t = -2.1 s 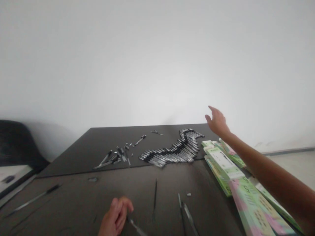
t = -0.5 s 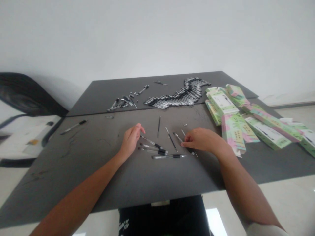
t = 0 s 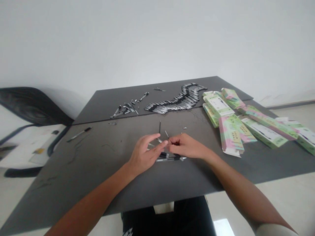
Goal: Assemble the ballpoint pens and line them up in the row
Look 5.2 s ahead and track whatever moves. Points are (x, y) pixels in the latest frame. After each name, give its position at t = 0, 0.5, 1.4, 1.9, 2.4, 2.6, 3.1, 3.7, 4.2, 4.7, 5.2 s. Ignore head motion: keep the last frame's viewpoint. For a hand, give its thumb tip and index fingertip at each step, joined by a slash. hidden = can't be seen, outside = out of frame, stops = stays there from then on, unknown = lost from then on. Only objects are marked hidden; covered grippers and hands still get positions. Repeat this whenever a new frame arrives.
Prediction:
clear pen barrel with black grip: (163, 144) (161, 144) (156, 144) (154, 144) (158, 143) (157, 143) (157, 145) (157, 146) (158, 145) (159, 144) (154, 141)
thin ink refill: (189, 145) (189, 145) (189, 146) (181, 128) (181, 121) (188, 120) (193, 131) (192, 130) (191, 129) (179, 133) hidden
left hand: (160, 148)/(164, 141) (157, 146)/(161, 143) (160, 147)/(161, 148) (159, 147)/(161, 147) (160, 148)/(161, 148) (159, 146)/(160, 146) (160, 147)/(161, 147) (160, 147)/(161, 146) (160, 148)/(161, 145) (160, 149)/(162, 145) (157, 144)/(159, 142)
right hand: (169, 148)/(172, 153) (181, 128)/(186, 134) (190, 147)/(192, 149) (181, 131)/(180, 133) (181, 123)/(173, 118) (184, 124)/(180, 116) (196, 124)/(185, 136) (192, 124)/(182, 137) (192, 124)/(184, 136) (178, 131)/(176, 145) (209, 108)/(193, 119)

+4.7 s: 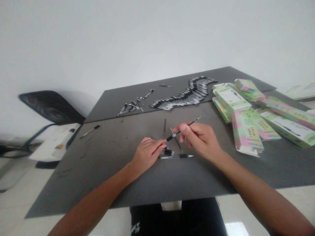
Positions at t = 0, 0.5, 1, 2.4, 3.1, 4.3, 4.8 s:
clear pen barrel with black grip: (164, 142) (158, 138) (147, 128) (165, 141) (167, 142) (166, 144) (167, 146)
small silver pen tip: (192, 124) (192, 124) (191, 126) (172, 124) (172, 126) (166, 130) (166, 130)
left hand: (165, 146)/(167, 143) (161, 142)/(164, 139) (150, 132)/(153, 128) (167, 148)/(171, 145) (167, 149)/(172, 150) (167, 149)/(171, 147) (169, 150)/(173, 154)
right hand: (181, 127)/(180, 142) (218, 100)/(199, 113) (191, 127)/(190, 125) (173, 120)/(176, 120) (173, 121)/(180, 121) (170, 128)/(179, 130) (169, 131)/(177, 127)

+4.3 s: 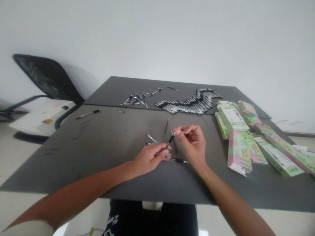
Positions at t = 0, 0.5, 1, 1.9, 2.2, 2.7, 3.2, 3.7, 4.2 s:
left hand: (167, 151)/(171, 149) (169, 153)/(171, 157) (168, 151)/(170, 155) (170, 152)/(171, 157) (170, 152)/(171, 156) (170, 152)/(171, 157) (169, 151)/(171, 155) stops
right hand: (176, 132)/(185, 135) (175, 134)/(183, 133) (173, 133)/(168, 132) (170, 137)/(172, 136) (173, 134)/(163, 132) (173, 135)/(166, 133) (171, 135)/(168, 133) (172, 134)/(166, 133) (172, 135)/(169, 134)

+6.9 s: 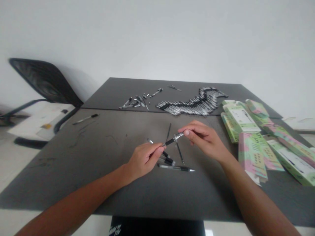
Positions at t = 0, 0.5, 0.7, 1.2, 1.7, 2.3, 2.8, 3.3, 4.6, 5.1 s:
clear pen barrel with black grip: (164, 145) (166, 146) (169, 148) (169, 152) (170, 152) (170, 151) (164, 143) (176, 135) (221, 90) (220, 91)
clear pen cap with black clip: (179, 136) (177, 139) (180, 142) (178, 148) (178, 148) (183, 145) (173, 132) (187, 120) hidden hidden
left hand: (162, 149)/(165, 148) (164, 150)/(166, 150) (166, 153)/(168, 152) (168, 156)/(169, 155) (167, 157)/(169, 154) (167, 155)/(168, 156) (160, 148)/(162, 157) (155, 143)/(164, 148) unknown
right hand: (185, 133)/(178, 132) (178, 137)/(172, 138) (190, 128)/(170, 127) (190, 134)/(166, 127) (187, 134)/(165, 128) (205, 127)/(178, 115) (161, 152)/(156, 146) (174, 138)/(171, 139) (223, 87)/(226, 85) (220, 91)/(221, 90)

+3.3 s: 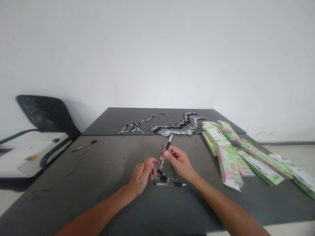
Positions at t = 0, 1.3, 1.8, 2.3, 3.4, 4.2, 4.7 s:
clear pen barrel with black grip: (166, 151) (200, 114) (199, 115) hidden hidden hidden hidden
thin ink refill: (173, 170) (173, 170) (173, 170) (173, 170) (173, 170) (170, 165) (171, 157)
right hand: (165, 153)/(163, 155) (201, 112)/(202, 110) (199, 115)/(200, 114) (204, 103)/(206, 101) (172, 173)/(177, 171) (171, 168)/(174, 170) (174, 160)/(174, 162)

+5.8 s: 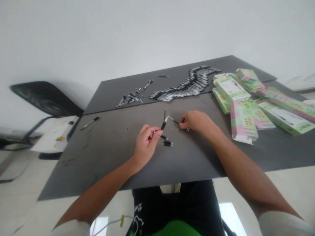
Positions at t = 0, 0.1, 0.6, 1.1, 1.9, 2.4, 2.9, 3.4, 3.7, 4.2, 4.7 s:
pen with black grip and silver tip: (160, 131) (155, 124) (147, 118) (138, 113) (120, 110) (123, 109) (123, 108) (138, 113) (152, 127) (156, 129) (155, 129)
clear pen cap with black clip: hidden hidden hidden hidden hidden hidden (130, 96) (151, 97) (161, 108) stops
left hand: (161, 131)/(161, 132) (153, 124)/(156, 126) (145, 117)/(151, 120) (136, 112)/(139, 114) (116, 110)/(121, 111) (119, 111)/(123, 111) (119, 111)/(123, 111) (133, 114)/(136, 114) (148, 128)/(151, 128) (152, 129)/(154, 129) (151, 129)/(154, 128)
right hand: (182, 125)/(182, 126) (181, 125)/(182, 125) (175, 124)/(180, 123) (176, 123)/(180, 121) (143, 93)/(144, 92) (131, 94)/(135, 95) (129, 95)/(133, 95) (148, 100)/(152, 98) (160, 107)/(158, 105) (164, 105)/(161, 107) (165, 106)/(162, 105)

